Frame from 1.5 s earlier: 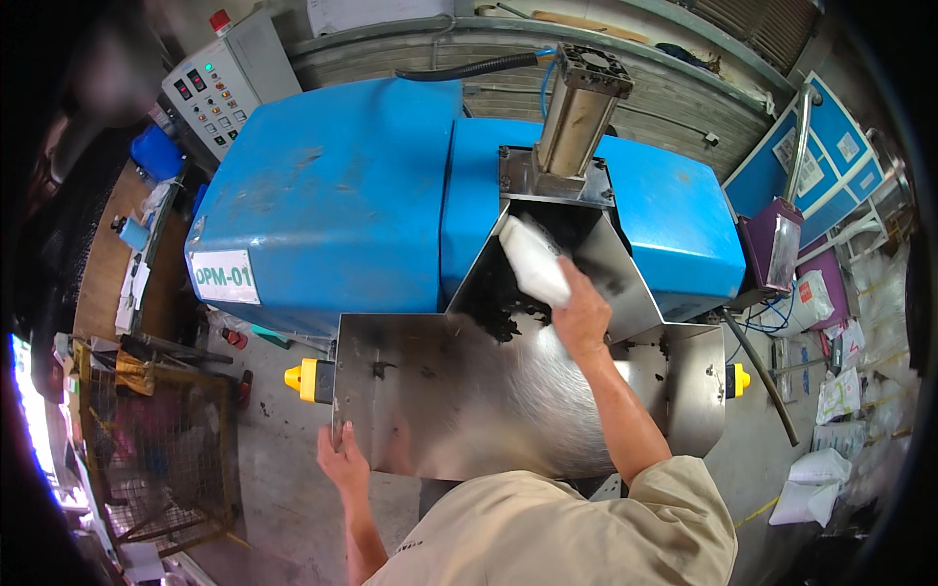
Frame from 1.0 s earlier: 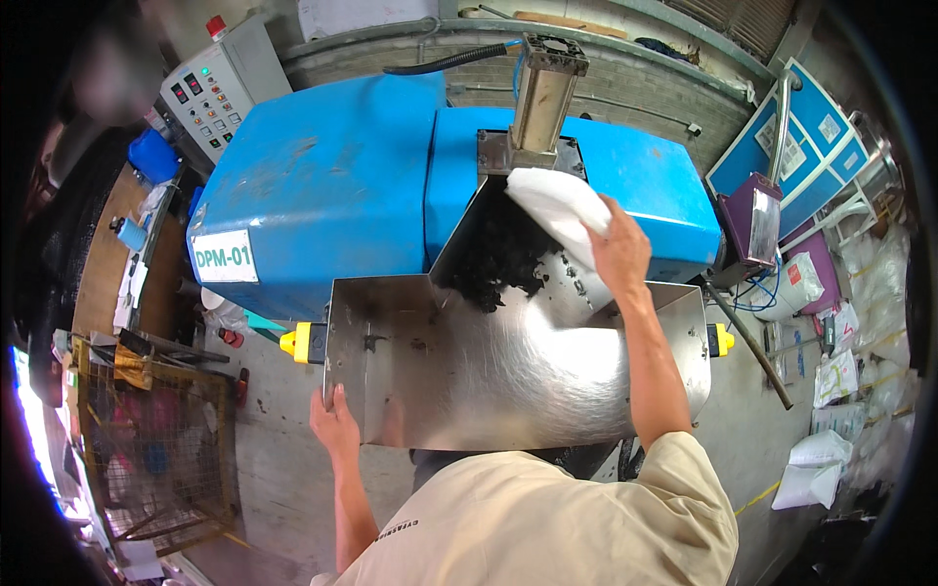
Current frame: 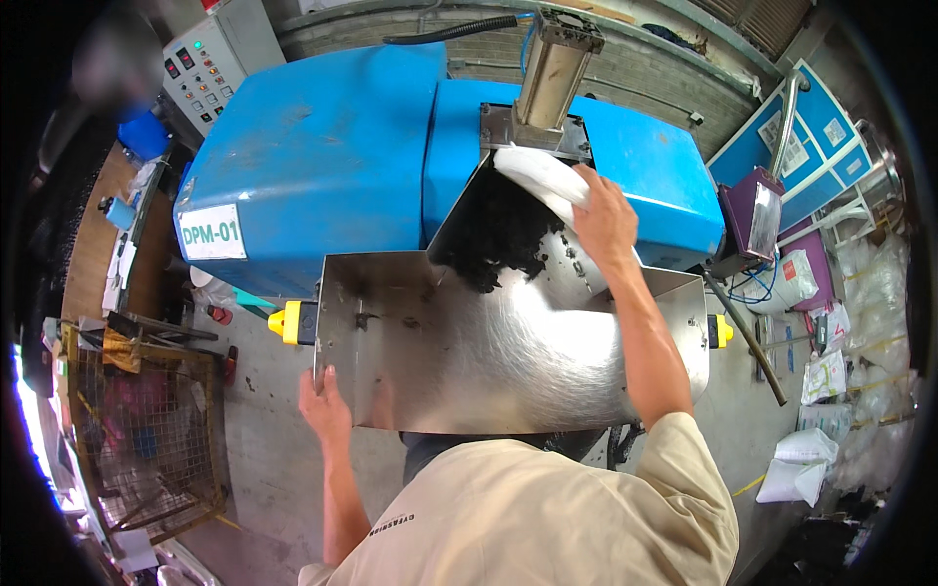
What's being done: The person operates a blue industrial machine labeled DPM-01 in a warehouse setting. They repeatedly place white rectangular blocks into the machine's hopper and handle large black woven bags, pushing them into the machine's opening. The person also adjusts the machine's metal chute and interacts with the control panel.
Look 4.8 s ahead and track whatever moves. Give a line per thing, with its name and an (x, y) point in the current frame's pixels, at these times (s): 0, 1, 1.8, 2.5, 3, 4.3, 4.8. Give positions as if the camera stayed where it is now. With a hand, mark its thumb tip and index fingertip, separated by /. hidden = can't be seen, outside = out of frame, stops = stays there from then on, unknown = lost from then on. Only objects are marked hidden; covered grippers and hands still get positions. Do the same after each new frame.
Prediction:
white foam block: (542, 179) (641, 271) (548, 351) (552, 251) (552, 340) (541, 308) (569, 261)
right hand: (581, 208)/(579, 171) (664, 304)/(683, 294) (602, 372)/(586, 367) (601, 285)/(591, 273) (603, 372)/(584, 362) (572, 342)/(552, 334) (578, 316)/(598, 290)

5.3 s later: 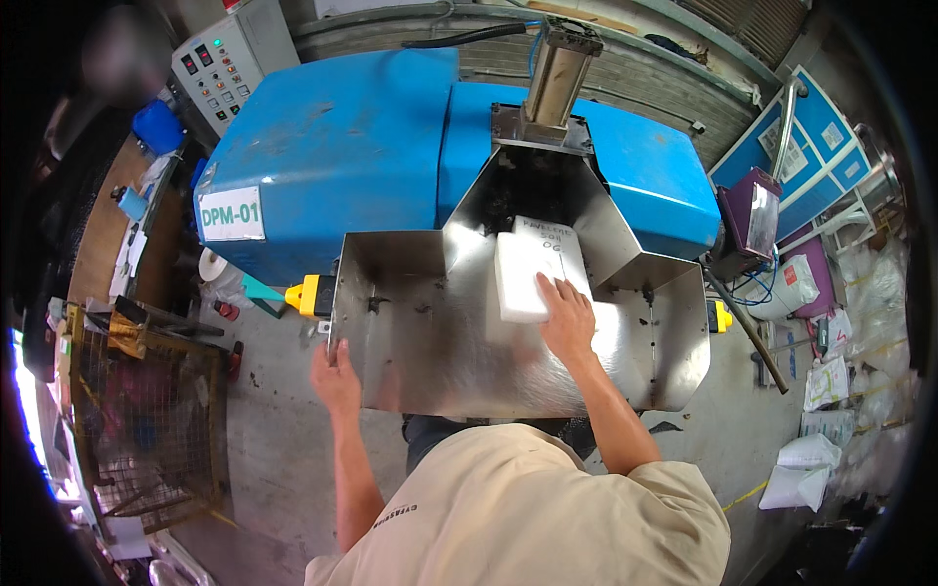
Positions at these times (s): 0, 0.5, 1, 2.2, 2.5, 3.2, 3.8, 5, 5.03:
white foam block: (538, 268) (518, 230) (591, 214) (543, 242) (537, 223) (534, 192) (565, 244) (547, 240) (551, 242)
right hand: (553, 312)/(543, 275) (543, 255)/(535, 225) (611, 230)/(625, 205) (561, 270)/(546, 242) (553, 249)/(534, 220) (548, 204)/(538, 172) (591, 276)/(601, 251) (574, 271)/(559, 266) (575, 272)/(560, 266)

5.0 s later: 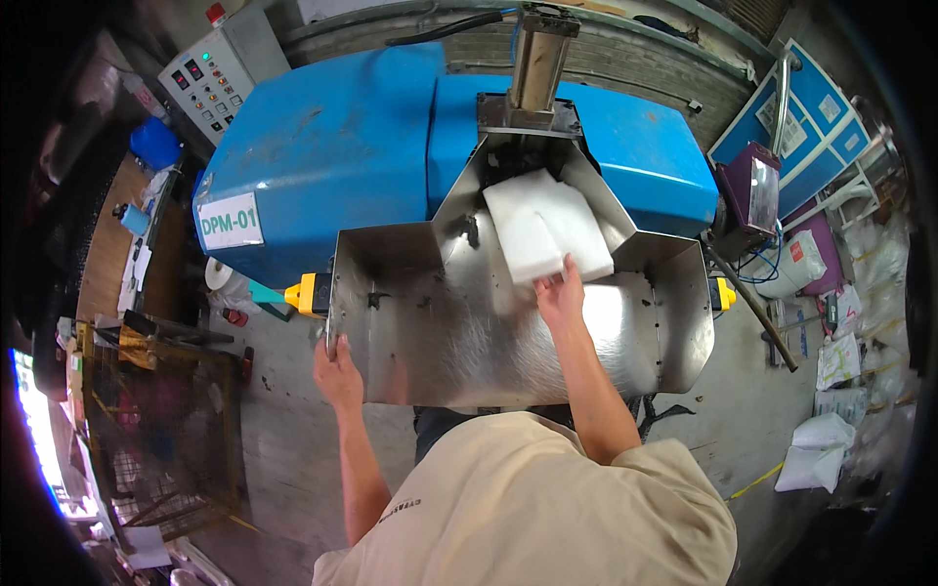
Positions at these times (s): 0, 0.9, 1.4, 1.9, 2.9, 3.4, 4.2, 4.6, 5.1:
white foam block: (547, 227) (562, 242) (591, 293) (616, 233) (563, 210) (521, 172) (532, 247) (539, 242) (546, 218)
right hand: (572, 256)/(557, 251) (601, 277)/(580, 264) (619, 323)/(630, 289) (646, 225)/(677, 187) (581, 211)/(601, 194) (547, 196)/(551, 169) (587, 250)/(595, 248) (570, 263)/(566, 262) (580, 235)/(590, 243)

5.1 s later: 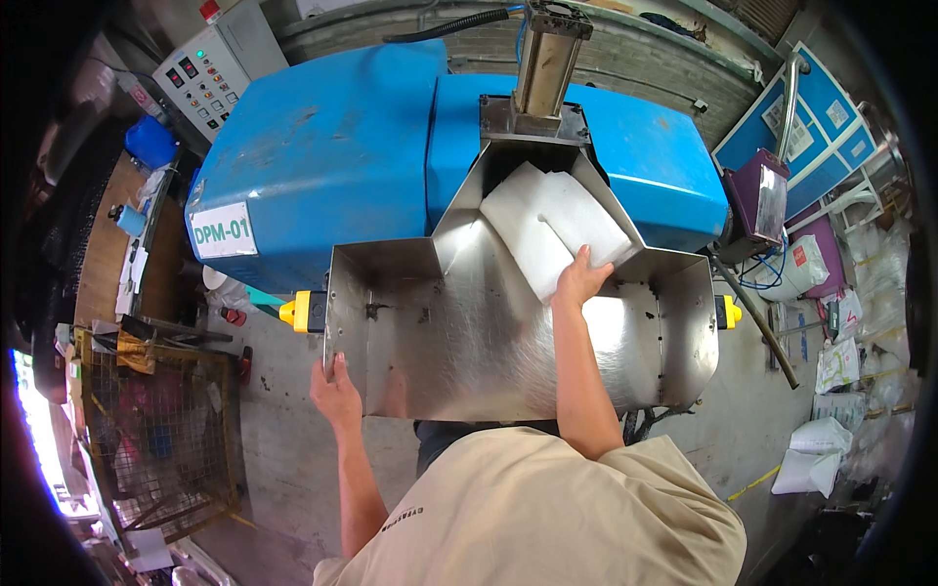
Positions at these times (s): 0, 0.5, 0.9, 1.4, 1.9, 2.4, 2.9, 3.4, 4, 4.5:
white foam block: (553, 229) (566, 215) (591, 254) (594, 233) (606, 368) (393, 200) (380, 160) stops
left hand: (338, 357)/(333, 358) (340, 352)/(334, 352) (343, 356)/(336, 354) (358, 362)/(345, 348) (352, 365)/(343, 346) (349, 360)/(339, 339) (348, 352)/(328, 334) (320, 333)/(304, 327) unknown
right hand: (587, 247)/(597, 255) (587, 231)/(606, 236) (608, 283)/(629, 287) (612, 274)/(635, 273) (625, 423)/(634, 417) (455, 237)/(465, 238) (472, 301)/(446, 299) (618, 490)/(609, 483) (497, 471)/(494, 476) (516, 464)/(525, 469)

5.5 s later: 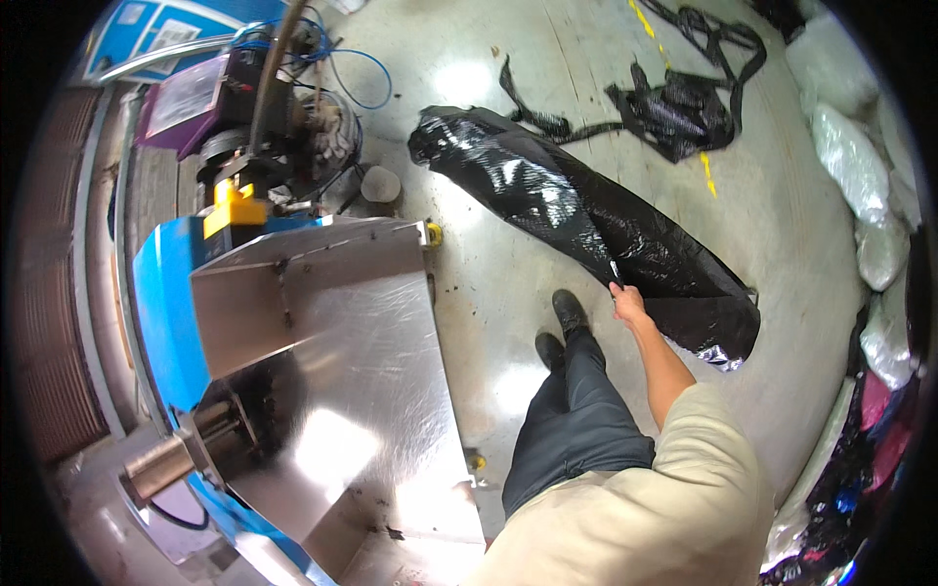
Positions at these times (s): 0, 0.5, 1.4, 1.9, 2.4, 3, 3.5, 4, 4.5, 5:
black woven plastic sheet: (579, 234) (659, 276) (646, 301) (645, 292) (596, 295) (738, 313) (839, 336) (838, 456) hidden hidden
roll of black woven plastic: (594, 217) (598, 177) (670, 231) stops
left hand: (390, 544)/(389, 548) (415, 560)/(424, 551) (659, 382)/(650, 328) (617, 369)/(615, 365) (548, 379)/(546, 375) (684, 273)/(693, 266) (750, 167)/(724, 93) unknown
right hand: (612, 281)/(614, 291) (733, 300)/(728, 302) (599, 395)/(599, 372) (713, 307)/(731, 315) (640, 350)/(637, 352) (742, 366)/(732, 369) (877, 373)/(861, 370) unknown

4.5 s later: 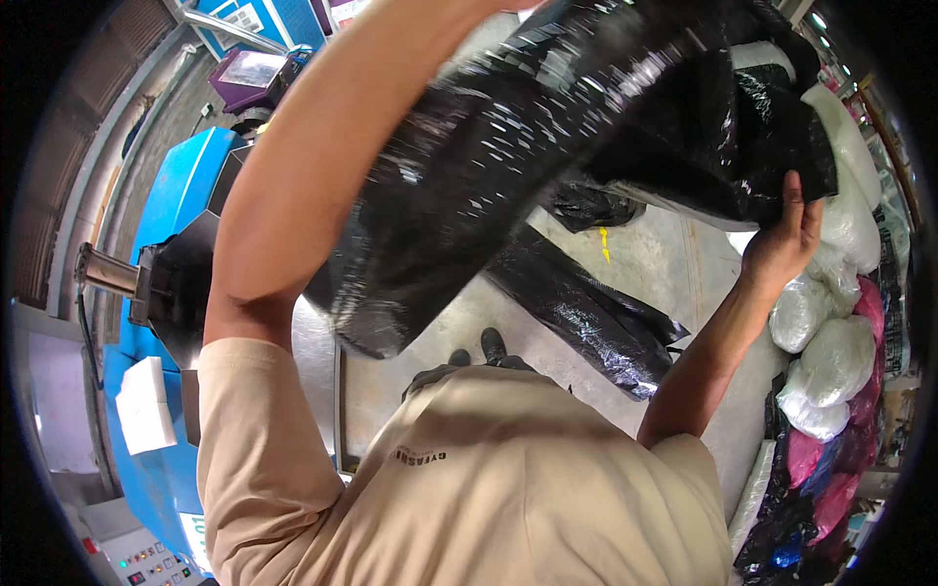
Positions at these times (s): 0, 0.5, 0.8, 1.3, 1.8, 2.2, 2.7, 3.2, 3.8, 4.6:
black woven plastic sheet: (542, 146) (611, 216) (622, 194) (429, 122) (353, 236) (301, 248) (241, 252) (234, 251) (253, 244) (268, 248)
left hand: outside (767, 109)/(779, 54) (763, 0)/outside (246, 24)/(237, 19) (269, 297)/(263, 297) (268, 413)/(258, 408) (272, 457)/(258, 457) (284, 444)/(268, 466) (288, 441)/(276, 464) (293, 440)/(281, 464)
right hand: (793, 175)/(799, 156) (844, 111)/(839, 80) (807, 50)/(796, 25) (459, 154)/(425, 136) (334, 193)/(312, 187) (257, 194)/(259, 195) (162, 242)/(179, 252) (158, 259)/(158, 261) (183, 270)/(182, 270) (193, 289)/(193, 286)

